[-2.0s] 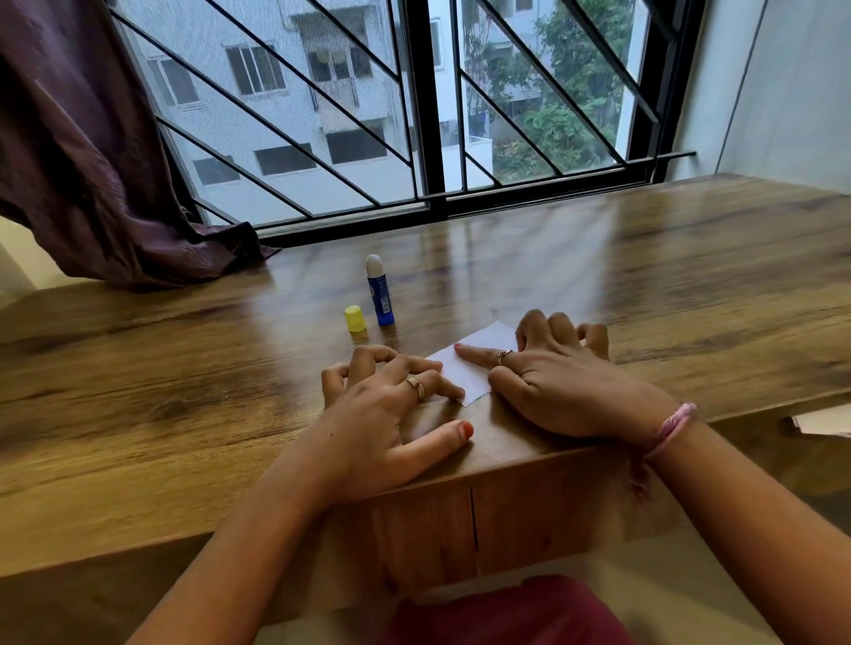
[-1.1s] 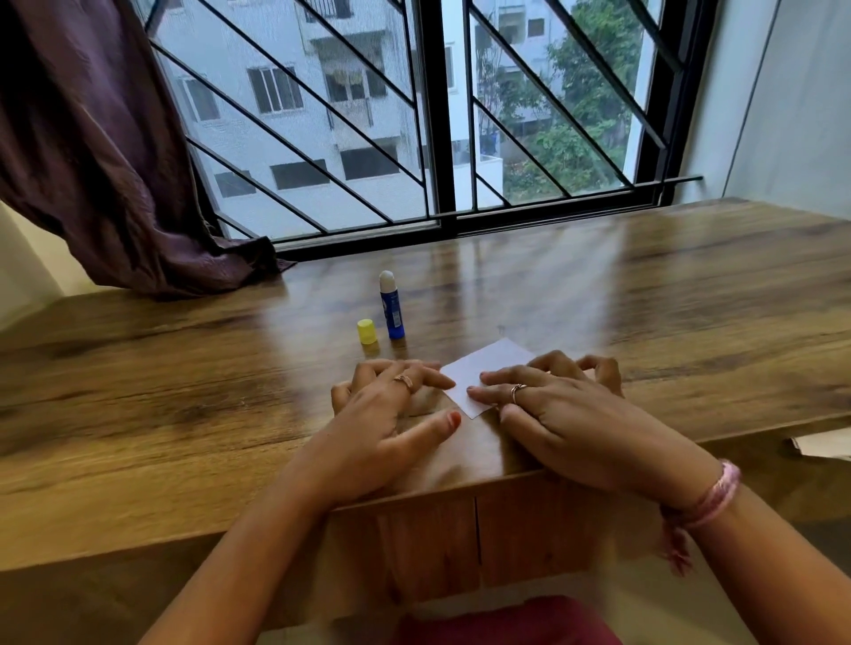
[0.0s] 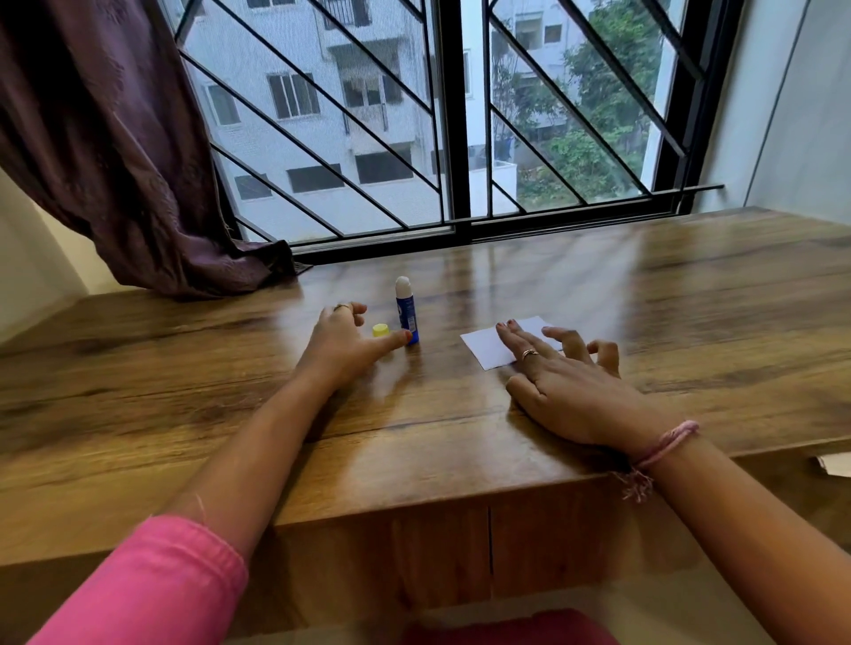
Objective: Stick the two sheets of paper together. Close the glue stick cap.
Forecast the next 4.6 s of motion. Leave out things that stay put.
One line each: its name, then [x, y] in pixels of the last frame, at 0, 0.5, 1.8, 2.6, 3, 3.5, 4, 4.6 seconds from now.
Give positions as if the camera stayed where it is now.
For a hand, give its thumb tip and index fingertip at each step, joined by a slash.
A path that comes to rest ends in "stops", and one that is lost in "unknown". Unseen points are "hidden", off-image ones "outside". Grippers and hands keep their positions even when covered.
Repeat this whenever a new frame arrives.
blue glue stick: [407, 314] [407, 313] [467, 325] [461, 327] [465, 337] stops
left hand: [410, 333]/[364, 307] [424, 313]/[399, 303] [454, 327]/[488, 313] [457, 327]/[469, 308] [464, 339]/[471, 322] [463, 343]/[471, 323] [466, 343]/[469, 322] [469, 347]/[473, 326]
right hand: [512, 368]/[497, 319] [511, 367]/[490, 314] [465, 365]/[464, 394] [444, 370]/[455, 372] [450, 379]/[481, 385] [447, 376]/[459, 376] [445, 375]/[457, 375] [449, 384]/[464, 376]

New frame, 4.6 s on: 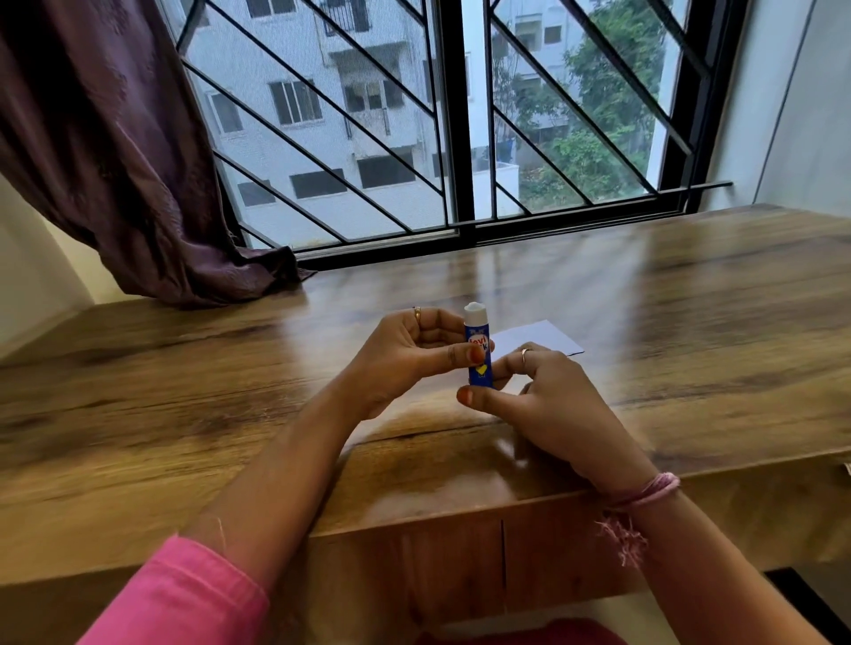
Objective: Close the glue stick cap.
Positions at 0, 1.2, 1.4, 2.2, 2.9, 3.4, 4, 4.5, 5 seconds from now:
left hand: [478, 355]/[481, 332] [477, 346]/[481, 328] [471, 346]/[475, 326] [477, 355]/[482, 333] [480, 357]/[480, 336] [480, 357]/[480, 334] [479, 352]/[481, 330] [373, 291]/[375, 281] [400, 352]/[406, 331]
right hand: [457, 392]/[473, 384] [455, 388]/[482, 383] [457, 382]/[471, 375] [456, 389]/[487, 384] [455, 392]/[490, 385] [461, 389]/[478, 385] [457, 383]/[482, 360] [470, 386]/[483, 366] [469, 392]/[480, 371]

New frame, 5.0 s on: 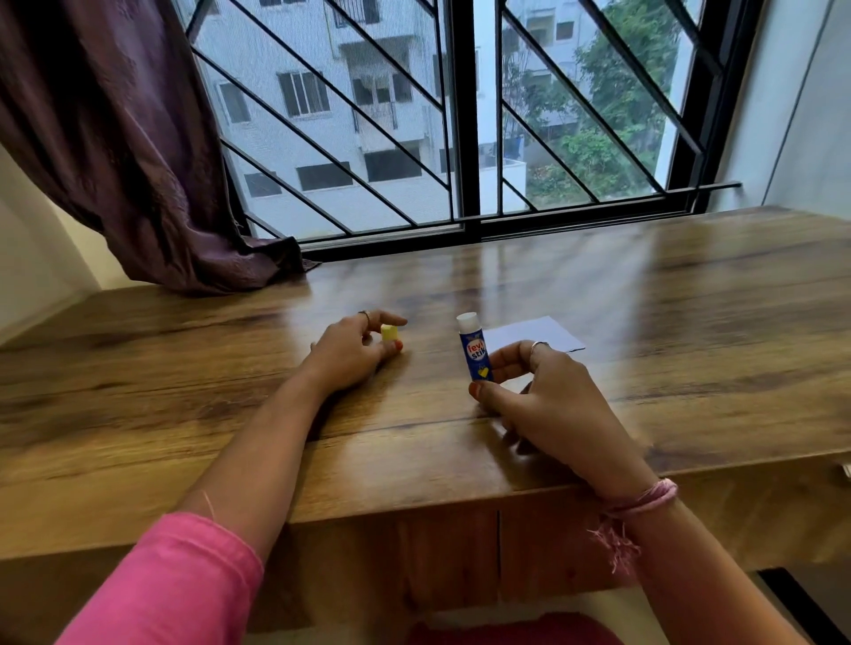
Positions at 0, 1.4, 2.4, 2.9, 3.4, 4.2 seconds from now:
blue glue stick: [475, 351] [464, 344] [471, 378] [473, 375] [445, 320] [447, 305]
yellow glue stick cap: [390, 334] [451, 299] [474, 330] [474, 328] [434, 284] [445, 277]
left hand: [401, 344]/[408, 323] [463, 338]/[456, 289] [470, 370]/[473, 317] [473, 367]/[479, 342] [456, 340]/[447, 320] [457, 337]/[445, 307]
right hand: [469, 384]/[481, 364] [448, 404]/[485, 338] [449, 430]/[470, 306] [455, 423]/[469, 302] [456, 406]/[486, 315] [474, 413]/[490, 397]

